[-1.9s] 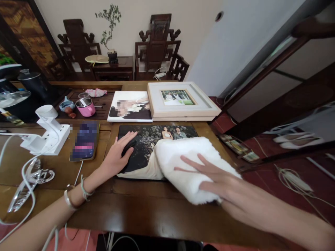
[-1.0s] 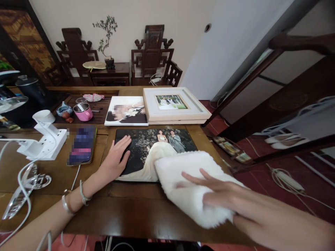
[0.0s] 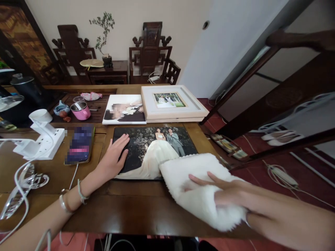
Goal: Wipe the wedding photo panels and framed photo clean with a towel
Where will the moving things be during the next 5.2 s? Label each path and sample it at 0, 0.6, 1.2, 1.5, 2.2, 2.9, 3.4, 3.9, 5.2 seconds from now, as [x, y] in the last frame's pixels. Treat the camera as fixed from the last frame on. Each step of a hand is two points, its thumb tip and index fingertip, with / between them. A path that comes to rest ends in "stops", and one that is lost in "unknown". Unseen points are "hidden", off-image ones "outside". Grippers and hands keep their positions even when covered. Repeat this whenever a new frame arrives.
white fluffy towel: [177, 136] [183, 146] [178, 132] [182, 147] [162, 130] [152, 133] [159, 183] [149, 132] [163, 151]

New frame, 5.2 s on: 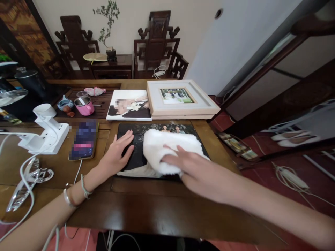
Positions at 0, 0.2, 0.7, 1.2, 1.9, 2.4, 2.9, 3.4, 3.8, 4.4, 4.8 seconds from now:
white fluffy towel: [171, 149] [158, 133] [162, 128] [194, 165] [186, 128] [205, 181] [193, 139] [203, 173] [181, 131] [170, 138] [171, 155]
right hand: [187, 173]/[158, 166] [159, 137]/[141, 133] [170, 132]/[151, 127] [217, 194]/[188, 190] [205, 148]/[186, 145] [242, 209]/[209, 200] [210, 163]/[187, 157] [238, 200]/[201, 188] [194, 154]/[170, 149] [184, 157]/[160, 154] [181, 183]/[157, 177]

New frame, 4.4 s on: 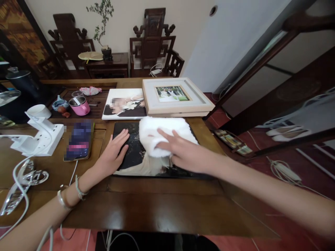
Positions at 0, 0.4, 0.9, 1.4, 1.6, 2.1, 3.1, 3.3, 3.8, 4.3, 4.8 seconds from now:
white fluffy towel: [164, 136] [166, 153] [155, 133] [163, 176] [160, 164] [152, 130] [142, 150] [152, 182] [143, 128] [161, 128] [182, 172]
left hand: [128, 145]/[133, 134] [127, 146]/[131, 134] [127, 146]/[132, 135] [126, 146]/[132, 135] [126, 146]/[132, 135] [127, 146]/[132, 134] [112, 135]/[120, 123] [120, 139]/[127, 127] [128, 146]/[134, 136] stops
right hand: [179, 154]/[155, 153] [175, 180]/[152, 175] [166, 151]/[143, 147] [171, 209]/[145, 201] [169, 192]/[143, 187] [157, 149]/[136, 142] [143, 178]/[127, 176] [160, 212]/[140, 215] [145, 134]/[128, 132] [169, 131]/[152, 129] [210, 202]/[183, 205]

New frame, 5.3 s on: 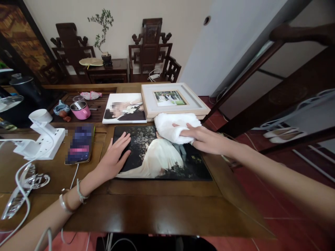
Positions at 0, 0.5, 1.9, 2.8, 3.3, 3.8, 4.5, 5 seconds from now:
white fluffy towel: [177, 128] [205, 191] [172, 135] [156, 132] [165, 186] [150, 128] [162, 148] [142, 167]
left hand: [129, 151]/[133, 139] [128, 148]/[132, 138] [128, 150]/[133, 138] [128, 149]/[132, 138] [127, 150]/[133, 139] [127, 150]/[133, 138] [127, 150]/[132, 139] [119, 142]/[124, 128]
right hand: [195, 142]/[175, 139] [240, 225]/[207, 220] [188, 152]/[164, 149] [167, 147]/[147, 145] [179, 217]/[154, 214] [156, 142]/[138, 137] [173, 170]/[149, 164] [147, 194]/[131, 195]

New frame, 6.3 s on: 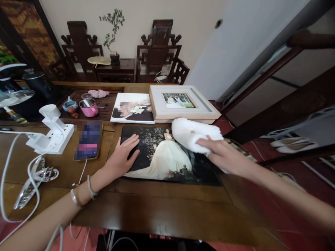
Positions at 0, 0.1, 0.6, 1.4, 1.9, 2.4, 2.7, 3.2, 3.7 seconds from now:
white fluffy towel: [196, 136] [200, 147] [191, 141] [186, 152] [184, 179] [168, 131] [172, 183] [160, 137] [189, 146]
left hand: [138, 150]/[143, 141] [138, 150]/[143, 140] [139, 150]/[143, 140] [139, 150]/[143, 140] [138, 150]/[142, 140] [138, 150]/[143, 140] [136, 149]/[143, 140] [132, 141]/[135, 127] [134, 146]/[134, 132]
right hand: [212, 161]/[191, 153] [216, 174]/[194, 168] [213, 162]/[190, 159] [209, 173]/[180, 169] [212, 213]/[183, 211] [177, 150]/[156, 145] [184, 220]/[160, 212] [162, 157]/[142, 149] [199, 171]/[176, 161]

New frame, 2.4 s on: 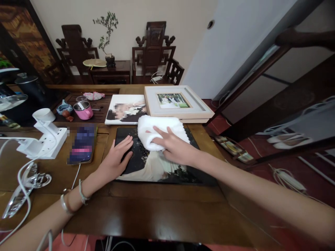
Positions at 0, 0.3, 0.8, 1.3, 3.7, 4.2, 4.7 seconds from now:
white fluffy towel: [161, 132] [165, 185] [153, 138] [182, 147] [248, 166] [225, 149] [210, 137]
dark wedding photo panel with white back and stand: [162, 155] [161, 153] [161, 156] [160, 156] [176, 141] [169, 156] [158, 161]
left hand: [131, 152]/[136, 142] [129, 151]/[137, 142] [124, 144]/[128, 130] [128, 148]/[128, 135] [119, 138]/[121, 134] [121, 138]/[120, 135] [122, 140]/[121, 136]
right hand: [171, 151]/[150, 147] [177, 223]/[153, 215] [155, 159]/[136, 151] [192, 171]/[169, 162] [275, 115]/[232, 122] unknown

